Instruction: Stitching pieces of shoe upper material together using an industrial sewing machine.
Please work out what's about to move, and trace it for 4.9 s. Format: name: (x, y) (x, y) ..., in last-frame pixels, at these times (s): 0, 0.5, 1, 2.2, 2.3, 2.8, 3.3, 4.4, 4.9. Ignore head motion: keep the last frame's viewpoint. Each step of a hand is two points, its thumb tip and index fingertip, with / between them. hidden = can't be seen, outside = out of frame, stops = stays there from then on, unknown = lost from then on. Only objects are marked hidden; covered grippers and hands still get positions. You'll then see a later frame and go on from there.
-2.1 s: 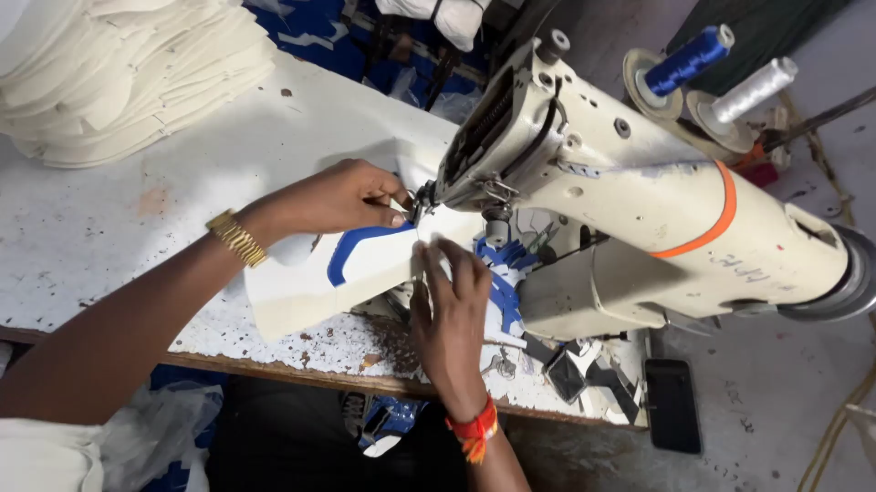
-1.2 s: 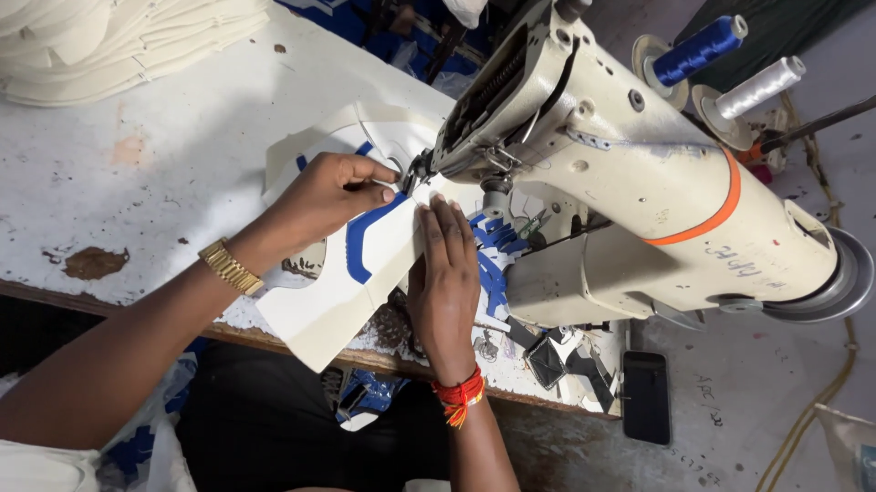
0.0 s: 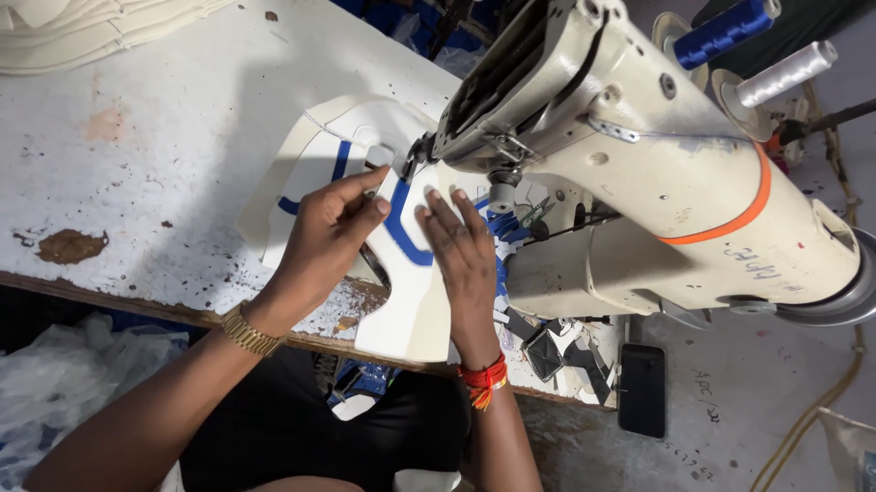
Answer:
white shoe upper with blue trim: (376, 219) (391, 213) (387, 228) (408, 196) (416, 185) (438, 176) (441, 187) stops
white shoe upper with blue trim: hidden hidden hidden hidden hidden hidden outside (201, 255) (236, 273)
left hand: (388, 209)/(390, 171) (399, 172)/(402, 141) (405, 156)/(428, 148) (406, 162)/(406, 128) (409, 157)/(416, 131) (411, 155)/(421, 142) outside (236, 345)/(238, 322) (211, 322)/(209, 312)
right hand: (425, 244)/(419, 206) (439, 221)/(431, 178) (449, 240)/(433, 182) (440, 231)/(436, 183) (435, 239)/(433, 185) (436, 246)/(442, 177) (408, 315)/(419, 288) (268, 287)/(275, 243) (310, 297)/(311, 258)

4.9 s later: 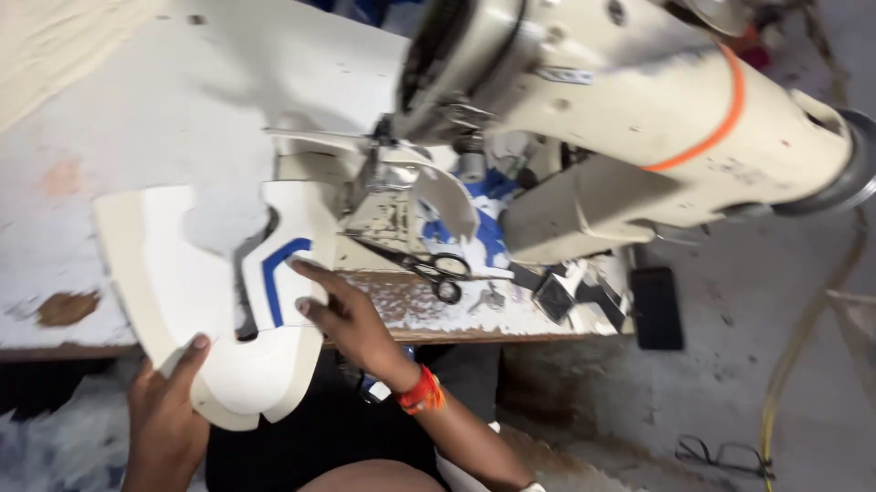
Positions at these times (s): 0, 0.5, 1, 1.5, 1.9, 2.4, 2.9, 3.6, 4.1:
white shoe upper with blue trim: (219, 301) (219, 296) (205, 296) (203, 304) (207, 300) (213, 291) (217, 297) (214, 303) (195, 306)
angled blue trim strip: hidden hidden (504, 237) (440, 267) (434, 280) (627, 303) (562, 288) stops
angled blue trim strip: hidden hidden hidden hidden hidden hidden hidden (457, 277) (192, 286)
left hand: (209, 351)/(206, 342) (208, 338)/(203, 321) (187, 341)/(179, 321) (189, 345)/(188, 329) (190, 339)/(187, 323) (190, 337)/(171, 309) (195, 343)/(175, 315) (200, 348)/(205, 336) (200, 342)/(209, 322)
right hand: (302, 308)/(294, 269) (497, 235)/(503, 211) (514, 249)/(514, 243) (466, 274)/(459, 278) (445, 294)/(441, 264) (619, 329)/(638, 304) (502, 256)/(505, 236) (472, 307)/(476, 302) (222, 309)/(206, 291)

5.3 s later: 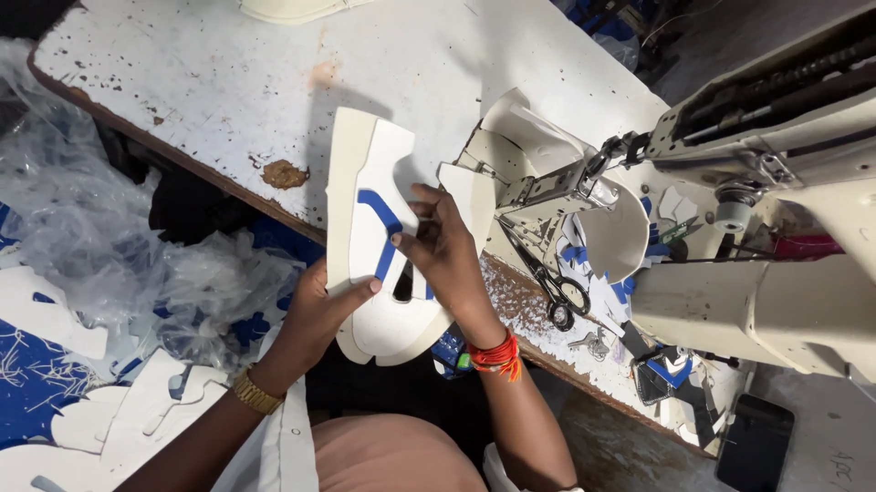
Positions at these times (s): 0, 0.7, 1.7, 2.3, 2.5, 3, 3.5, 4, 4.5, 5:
white shoe upper with blue trim: (397, 235) (402, 243) (411, 250) (432, 292) (450, 310) (484, 242) (477, 230) (475, 208) (472, 198) (478, 228)
angled blue trim strip: (389, 225) (400, 232) (406, 241) (457, 274) (488, 302) (529, 241) (530, 226) (533, 214) (529, 205) (555, 203)
left hand: (376, 284)/(376, 265) (390, 284)/(341, 214) (396, 297)/(405, 277) (403, 327)/(424, 317) (424, 335)/(447, 333) (479, 237)/(497, 237) (485, 215)/(496, 218) (488, 188)/(501, 196) (483, 175)/(494, 182) (509, 216)/(514, 211)
right hand: (397, 236)/(417, 190) (407, 243)/(398, 224) (417, 248)/(406, 225) (460, 281)/(463, 246) (490, 308)/(498, 274) (543, 246)/(558, 220) (542, 233)/(560, 211) (548, 233)/(570, 204) (542, 226)/(571, 195) (555, 229)/(572, 198)

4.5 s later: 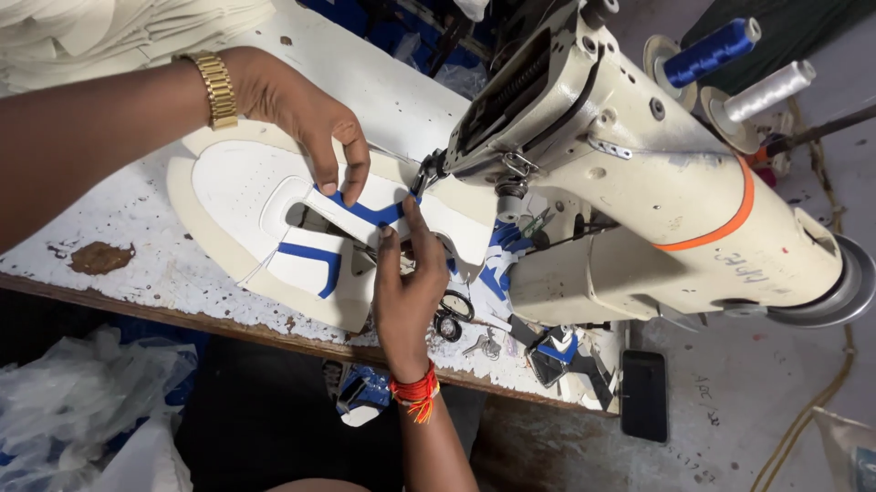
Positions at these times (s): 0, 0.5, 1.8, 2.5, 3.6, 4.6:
white shoe upper with blue trim: (454, 201) (454, 201) (454, 201) (454, 201) (454, 201) (307, 70)
white shoe upper with blue trim: (322, 221) (332, 248) (412, 238) (415, 235) (427, 201) (426, 198)
angled blue trim strip: (378, 215) (397, 207) (418, 184) (415, 187) (417, 145) (405, 151)
black-handled scissors: (445, 306) (445, 306) (445, 306) (445, 306) (445, 306) (409, 314)
left hand: (325, 198)/(343, 203) (356, 230)/(364, 224) (407, 238)/(423, 210) (403, 239)/(417, 209) (410, 195)/(403, 185) (337, 123)/(340, 113)
right hand: (392, 230)/(412, 197) (403, 230)/(413, 200) (471, 324)/(471, 261) (469, 286)/(498, 260) (475, 235)/(524, 209) (440, 353)/(430, 309)

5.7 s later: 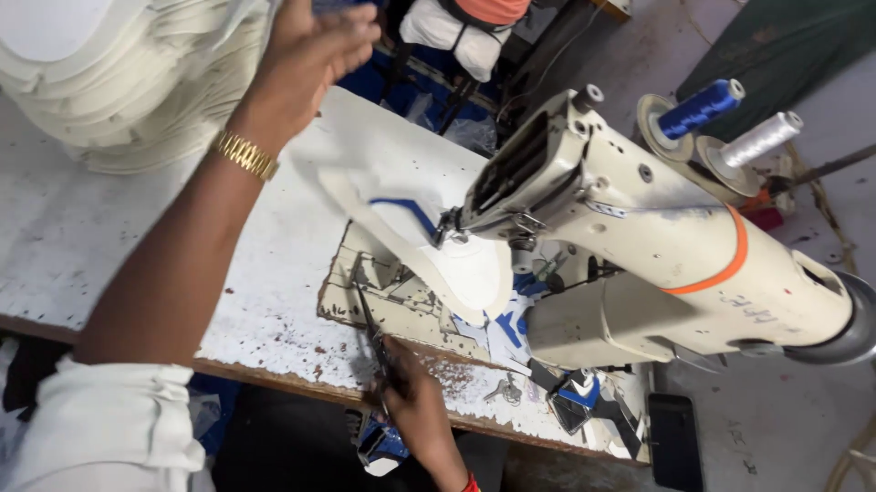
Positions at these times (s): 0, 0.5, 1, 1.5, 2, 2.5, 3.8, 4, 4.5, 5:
white shoe upper with blue trim: (239, 34) (269, 137) stops
white shoe upper with blue trim: (438, 253) (395, 253) (410, 283) (423, 279) (423, 277) (420, 264) (420, 239) (418, 235) (435, 230) (444, 235)
angled blue trim strip: (415, 210) (359, 250) (406, 285) (419, 285) (422, 280) (427, 257) (426, 247) (426, 244) (439, 223) hidden
black-handled scissors: (379, 348) (416, 330) stops
left hand: (356, 32)/outside (429, 237)/(430, 224) (421, 249)/(421, 227) (421, 253)/(412, 222) (412, 278)/(408, 237) (416, 241)/(411, 208) (417, 243)/(408, 206) (417, 232)/(412, 198) (427, 203)/(447, 192) (274, 69)/(251, 18)
right hand: (384, 390)/(384, 337) (460, 345)/(471, 294) (451, 278)/(449, 234) (459, 266)/(448, 229) (453, 295)/(443, 265) (453, 272)/(445, 235) (454, 289)/(445, 238) (451, 286)/(446, 236) (445, 281)/(454, 231) (411, 342)/(421, 305)

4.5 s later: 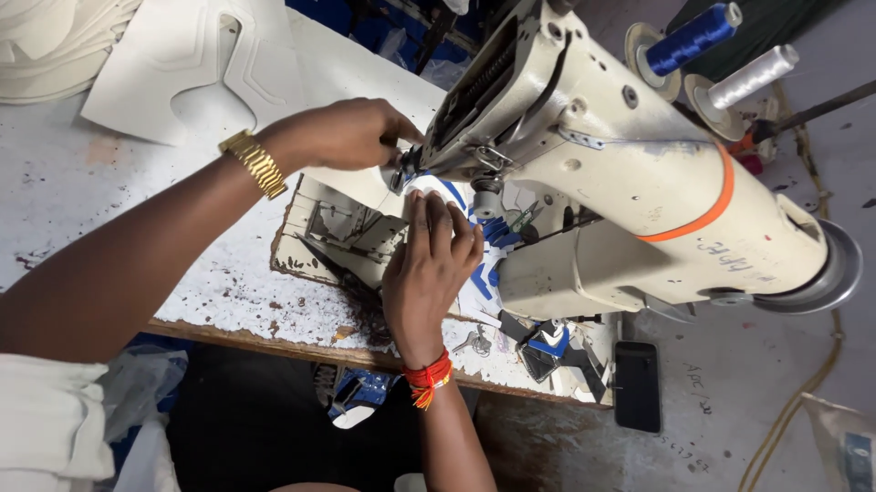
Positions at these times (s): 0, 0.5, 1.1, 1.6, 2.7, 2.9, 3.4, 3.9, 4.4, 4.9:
white shoe upper with blue trim: outside outside outside (18, 33) (236, 291) stops
angled blue trim strip: hidden hidden hidden hidden hidden hidden (457, 302) (219, 282) stops
left hand: (394, 158)/(418, 147) outside outside (110, 151)/(11, 84) (217, 328)/(213, 316) (220, 333)/(214, 321) (204, 339)/(212, 333) (209, 329)/(216, 309) (220, 328)/(222, 312) (225, 332)/(220, 312)
right hand: (413, 246)/(422, 189) (378, 310)/(388, 271) (412, 312)/(418, 286) (336, 349)/(335, 318) (483, 291)/(490, 277) (482, 271)/(489, 261) (458, 319)/(461, 318) (241, 292)/(229, 284) (225, 290)/(218, 280) (242, 290)/(230, 279)

